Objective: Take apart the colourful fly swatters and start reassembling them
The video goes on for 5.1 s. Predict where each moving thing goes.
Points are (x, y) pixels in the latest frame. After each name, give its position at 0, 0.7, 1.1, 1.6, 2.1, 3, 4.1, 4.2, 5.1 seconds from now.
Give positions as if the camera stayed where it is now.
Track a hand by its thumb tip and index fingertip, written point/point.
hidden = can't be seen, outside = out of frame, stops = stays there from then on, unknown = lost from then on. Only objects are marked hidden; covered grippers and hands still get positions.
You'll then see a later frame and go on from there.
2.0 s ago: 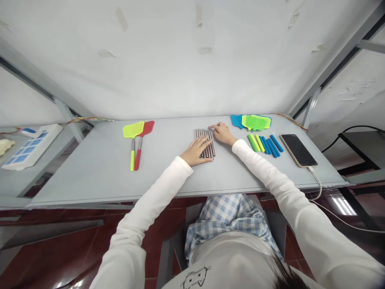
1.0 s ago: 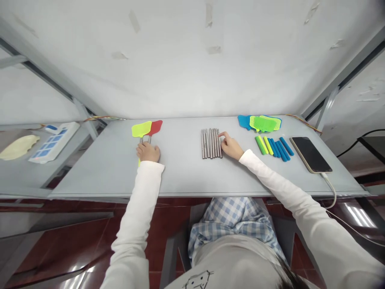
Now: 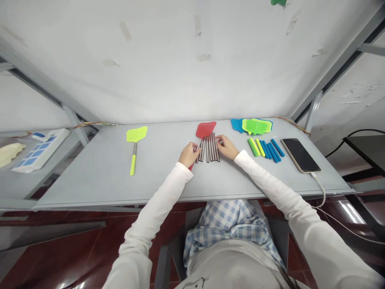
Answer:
red swatter head: (206, 129) (232, 123) (231, 132) (228, 132) (226, 136) (227, 126) (230, 130) stops
red handle grip: (191, 167) (176, 142) (177, 138) (172, 142) (170, 143) (173, 146) (178, 146) (178, 146) (181, 148)
metal rod: (199, 145) (204, 132) (201, 135) (197, 138) (195, 139) (197, 138) (202, 141) (202, 141) (205, 141)
left hand: (200, 149)/(198, 148) (201, 136)/(206, 131) (197, 138)/(209, 134) (202, 138)/(207, 135) (201, 140)/(205, 138) (201, 139)/(204, 135) (207, 143)/(209, 140) (208, 143)/(210, 140) (214, 142)/(213, 143)
right hand: (218, 143)/(214, 139) (254, 114)/(237, 112) (236, 127)/(237, 133) (234, 127)/(230, 126) (239, 128)/(245, 132) (238, 135)/(228, 130) (220, 141)/(215, 137) (218, 141)/(215, 139) (216, 143)/(215, 140)

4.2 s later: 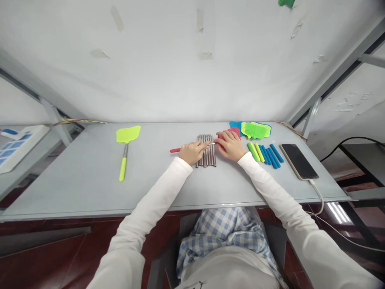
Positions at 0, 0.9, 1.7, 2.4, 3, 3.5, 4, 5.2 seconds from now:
red swatter head: (232, 134) (235, 136) (234, 125) (236, 117) (284, 97) (230, 129) stops
red handle grip: (175, 150) (179, 154) (166, 169) (194, 196) (165, 219) (195, 207) (206, 189) (220, 144)
metal rod: (201, 145) (205, 147) (207, 154) (211, 164) (185, 157) (204, 153) (215, 145) (230, 136)
left hand: (207, 147)/(208, 143) (213, 146)/(211, 147) (217, 143)/(215, 146) (228, 133)/(225, 143) (205, 139)/(196, 154) (213, 129)/(206, 143) (226, 124)/(223, 133) (223, 146)/(219, 148)
right hand: (218, 146)/(214, 142) (215, 147)/(213, 144) (221, 140)/(215, 137) (230, 128)/(221, 125) (286, 102)/(280, 95) (236, 127)/(233, 127) (232, 121)/(225, 124) (235, 121)/(237, 130)

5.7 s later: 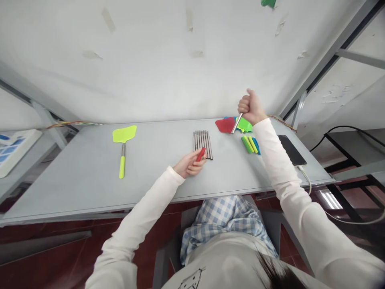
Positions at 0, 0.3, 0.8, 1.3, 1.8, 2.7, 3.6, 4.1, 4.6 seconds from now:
red handle grip: (200, 155) (195, 145) (216, 135) (239, 140) (238, 139) (240, 146) stops
metal rod: (239, 118) (215, 145) hidden hidden hidden hidden hidden hidden hidden
yellow swatter head: (125, 134) (125, 134) (125, 134) (125, 134) (125, 134) (144, 131) (190, 113) (229, 135) (227, 129)
yellow handle grip: (122, 167) (122, 167) (122, 167) (122, 167) (122, 167) hidden (151, 154) (179, 141) (178, 143)
metal rod: (123, 149) (123, 149) (123, 149) (123, 149) (123, 149) (139, 144) (175, 130) (207, 138) (204, 136)
bunch of metal rods: (202, 144) (202, 144) (202, 144) (205, 144) (196, 145) (183, 148) (178, 147) stops
left hand: (204, 150)/(204, 156) (199, 146)/(203, 134) (216, 140)/(212, 130) (214, 147)/(218, 141) (200, 148)/(204, 142) (141, 150)/(139, 147) (176, 135)/(179, 129) (217, 140)/(216, 136) (213, 135)/(213, 134)
right hand: (241, 94)/(247, 103) (209, 129)/(210, 129) (215, 130)/(217, 135) (236, 140)/(238, 138) (238, 140)/(238, 136) (201, 150)/(201, 148) (213, 135)/(213, 119) (223, 127)/(223, 129) (227, 130)/(226, 128)

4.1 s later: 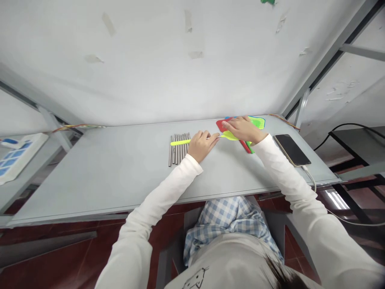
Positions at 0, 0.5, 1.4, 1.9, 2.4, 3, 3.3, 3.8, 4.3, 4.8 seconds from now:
yellow swatter head: (230, 135) (228, 129) (239, 139) (240, 141) (242, 137) (228, 120) (242, 140) (231, 141) (229, 133) (230, 132)
yellow handle grip: (180, 142) (179, 144) (176, 144) (175, 139) (175, 144) (171, 143) (179, 146) (172, 140) (174, 149) (168, 148)
metal rod: (208, 138) (205, 136) (207, 142) (204, 141) (206, 141) (199, 134) (209, 142) (200, 140) stops
left hand: (218, 140)/(217, 136) (214, 136)/(214, 134) (215, 143)/(217, 142) (213, 141)/(216, 141) (216, 142)/(219, 141) (207, 134)/(210, 132) (216, 143)/(219, 141) (209, 141)/(211, 141) (208, 140)/(210, 139) (206, 140)/(209, 140)
right hand: (224, 127)/(225, 129) (228, 130)/(227, 128) (225, 135)/(218, 135) (234, 137)/(226, 137) (229, 138)/(221, 129) (228, 140)/(224, 138) (230, 135)/(225, 125) (228, 149)/(225, 140) (225, 138)/(217, 136) (230, 149)/(219, 144)

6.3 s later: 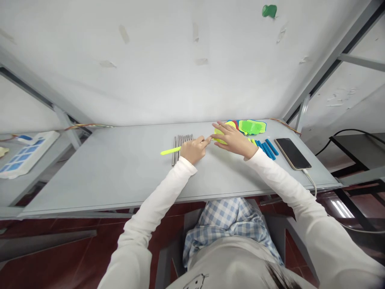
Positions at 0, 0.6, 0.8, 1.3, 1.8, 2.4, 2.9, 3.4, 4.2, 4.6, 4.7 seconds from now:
yellow swatter head: (224, 133) (235, 137) (234, 125) (250, 97) (242, 124) (231, 128) stops
yellow handle grip: (171, 150) (173, 150) (181, 153) (202, 180) (203, 173) (210, 162) (218, 150) (212, 151) (210, 160) (189, 148) (187, 147)
metal rod: (201, 142) (203, 142) (207, 143) (219, 146) (202, 138) (196, 135) (204, 125) (211, 125) (241, 136) (209, 148) (201, 149)
left hand: (206, 144)/(211, 141) (210, 142)/(210, 141) (217, 136)/(214, 135) (225, 137)/(221, 148) (201, 128)/(198, 138) (191, 123)/(192, 134) (192, 114)/(203, 120) (216, 135)/(216, 138) (218, 151)/(213, 162) (191, 149)/(196, 138) (190, 149)/(191, 136)
right hand: (216, 142)/(212, 137) (217, 141)/(214, 139) (220, 134)/(215, 132) (247, 108)/(241, 108) (233, 123)/(227, 125) (235, 137)/(225, 133) (214, 141)/(211, 149) (219, 139)/(219, 141) (253, 106)/(259, 118) (208, 130)/(209, 131) (202, 132)/(203, 134)

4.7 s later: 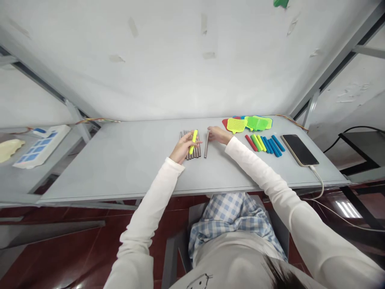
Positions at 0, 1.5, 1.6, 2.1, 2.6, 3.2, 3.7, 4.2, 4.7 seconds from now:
yellow handle grip: (193, 141) (248, 142) (248, 142) (248, 142) (248, 142) (248, 142) (248, 142) (248, 142) hidden
metal rod: (207, 144) hidden hidden (185, 140) (185, 140) (192, 139) (197, 138) (216, 142) (216, 141)
bunch of metal rods: (190, 144) (178, 143) (175, 143) (172, 144) stops
left hand: (197, 143)/(198, 131) (189, 142)/(188, 134) (187, 142)/(186, 135) (205, 142)/(208, 134) (214, 146)/(218, 140) (194, 139)/(195, 137) (196, 142)/(193, 141) (218, 140)/(216, 139) (218, 140)/(215, 139)
right hand: (208, 128)/(208, 129) (229, 145)/(226, 142) (226, 147)/(223, 145) (224, 148)/(221, 146) (224, 147)/(221, 146) (224, 147)/(221, 146) (225, 147)/(222, 146) (227, 145)/(222, 145) (231, 141)/(229, 139)

